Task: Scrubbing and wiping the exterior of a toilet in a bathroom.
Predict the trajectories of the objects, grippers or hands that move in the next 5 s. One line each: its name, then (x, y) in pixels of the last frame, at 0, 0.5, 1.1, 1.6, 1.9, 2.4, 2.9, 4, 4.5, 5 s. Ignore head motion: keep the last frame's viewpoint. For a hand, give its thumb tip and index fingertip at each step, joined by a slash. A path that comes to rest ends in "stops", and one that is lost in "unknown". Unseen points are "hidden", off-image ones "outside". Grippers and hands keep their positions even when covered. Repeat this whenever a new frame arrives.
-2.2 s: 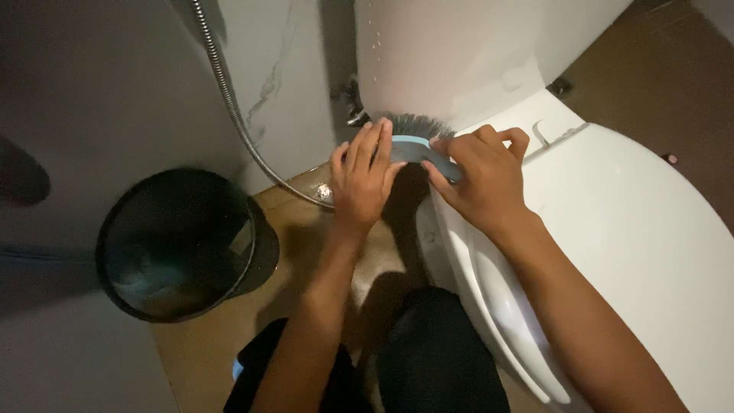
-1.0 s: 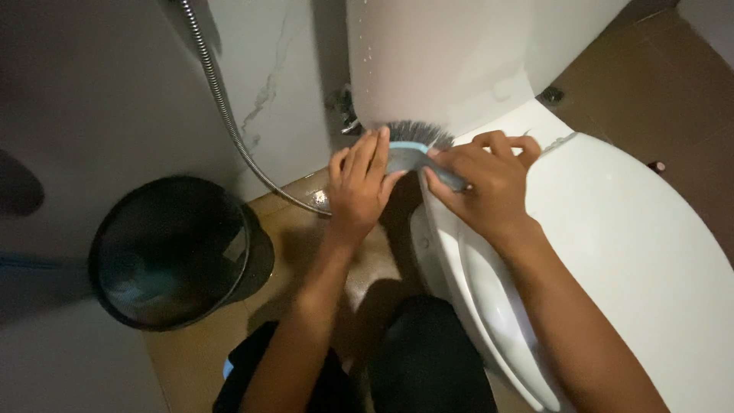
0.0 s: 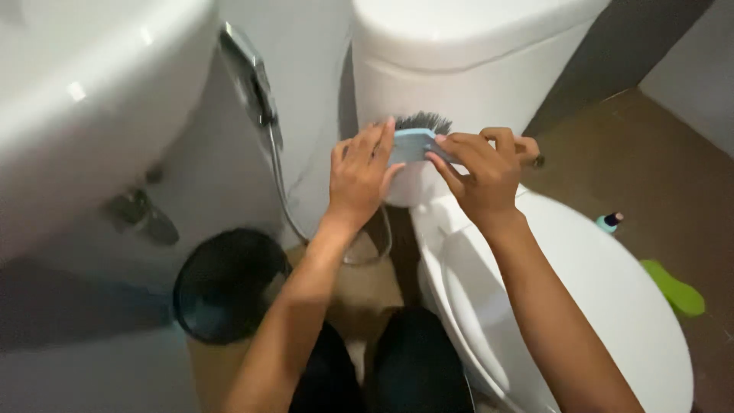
light blue scrub brush with dark bristles: (414, 141) (478, 47) outside hidden hidden hidden hidden outside outside outside
left hand: (400, 171)/(390, 124) (449, 96)/(461, 9) outside unknown
right hand: (430, 155)/(440, 143) (507, 70)/(523, 47) outside unknown

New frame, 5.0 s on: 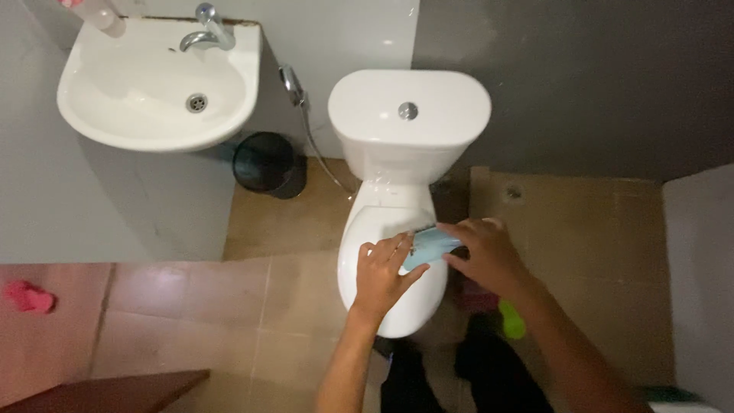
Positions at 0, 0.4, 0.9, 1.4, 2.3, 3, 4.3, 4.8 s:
light blue scrub brush with dark bristles: (430, 244) (434, 241) (440, 242) (435, 222) (426, 210) (432, 201) (431, 210) (428, 208)
left hand: (427, 263)/(412, 229) (429, 261)/(414, 229) (435, 262)/(423, 229) (431, 241)/(418, 207) (418, 222)/(415, 204) (421, 208)/(423, 203) (421, 213)/(421, 207) (418, 214)/(418, 206)
right hand: (446, 258)/(441, 225) (449, 249)/(443, 225) (462, 249)/(451, 228) (455, 228)/(449, 207) (432, 221)/(428, 199) (440, 206)/(441, 195) (445, 219)/(441, 212) (446, 220)/(440, 211)

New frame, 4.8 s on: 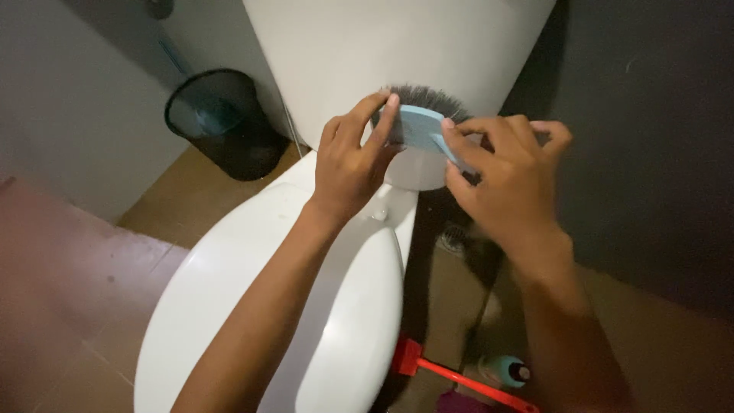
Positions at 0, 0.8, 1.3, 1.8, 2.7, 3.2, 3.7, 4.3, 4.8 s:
light blue scrub brush with dark bristles: (419, 124) (452, 90) (445, 92) (419, 136) (422, 170) (432, 158) (463, 135) (444, 165) (414, 165)
left hand: (398, 148)/(398, 94) (428, 120)/(419, 61) (414, 116)/(415, 71) (412, 161)/(399, 116) (405, 194)/(407, 158) (419, 208)/(397, 143) (416, 203)/(398, 142) (413, 204)/(400, 145) (415, 201)/(383, 138)
right hand: (451, 166)/(443, 131) (471, 140)/(480, 92) (444, 160)/(471, 95) (440, 161)/(426, 132) (427, 189)/(414, 167) (447, 184)/(446, 153) (478, 166)/(482, 126) (457, 183)/(458, 154) (427, 187)/(422, 157)

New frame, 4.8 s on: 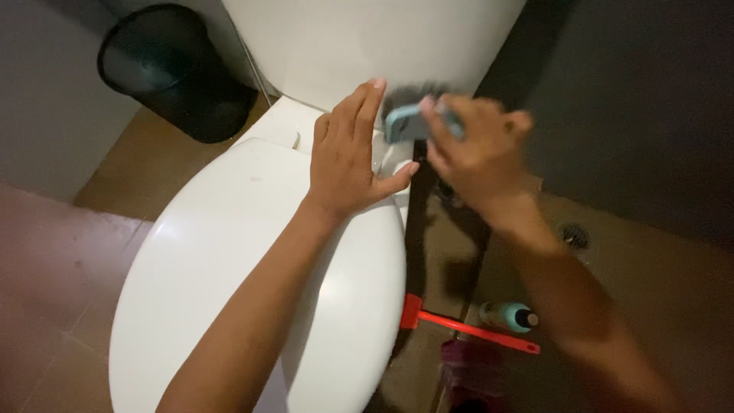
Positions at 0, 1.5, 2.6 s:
left hand: (417, 163)/(376, 82) (377, 139)/(373, 71) (388, 146)/(389, 86)
right hand: (430, 144)/(425, 106) (424, 144)/(407, 117) (434, 135)/(425, 98)

